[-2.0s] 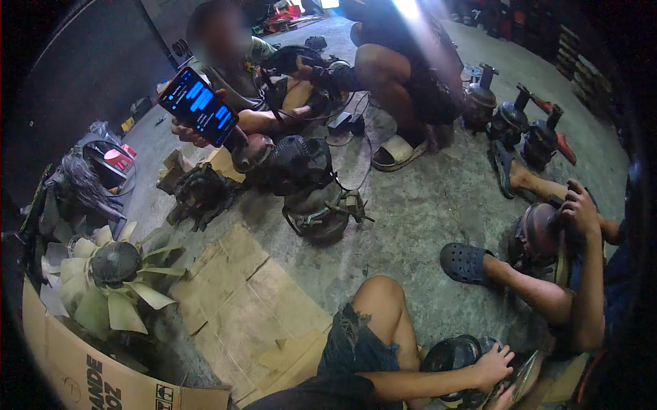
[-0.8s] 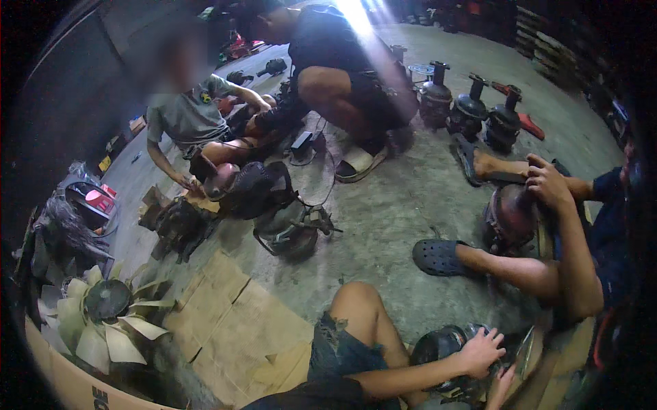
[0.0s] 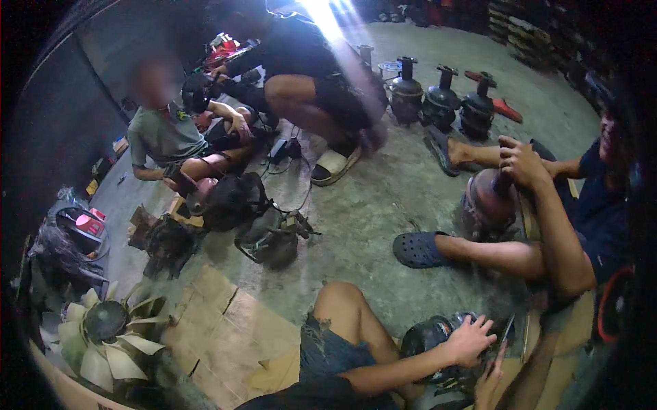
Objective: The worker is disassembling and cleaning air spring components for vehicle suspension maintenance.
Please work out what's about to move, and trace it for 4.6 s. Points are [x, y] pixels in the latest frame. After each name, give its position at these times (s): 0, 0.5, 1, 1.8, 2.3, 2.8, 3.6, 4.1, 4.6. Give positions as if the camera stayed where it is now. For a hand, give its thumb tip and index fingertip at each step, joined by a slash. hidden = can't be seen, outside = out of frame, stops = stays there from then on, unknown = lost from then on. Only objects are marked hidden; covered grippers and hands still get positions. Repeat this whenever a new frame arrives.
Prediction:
flat metal scraper blade: [507, 333] [514, 334] [515, 327] [501, 325] [495, 322] stops
right hand: [496, 359]/[510, 343] [499, 356]/[513, 342] [506, 349]/[519, 327] [505, 357]/[509, 340] [501, 358]/[506, 330] [504, 352]/[507, 328] [507, 346]/[507, 342] stops

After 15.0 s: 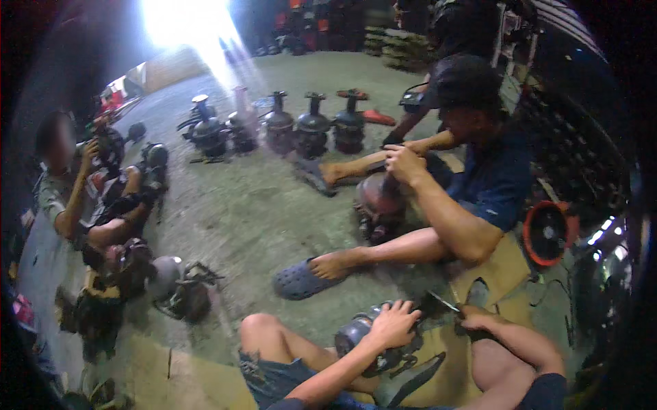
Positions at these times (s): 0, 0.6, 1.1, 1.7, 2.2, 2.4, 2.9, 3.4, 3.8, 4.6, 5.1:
flat metal scraper blade: [443, 301] [436, 301] [431, 300] [431, 299] [432, 297] [433, 297] [432, 297] [431, 296] [431, 298] [433, 299] [440, 303]

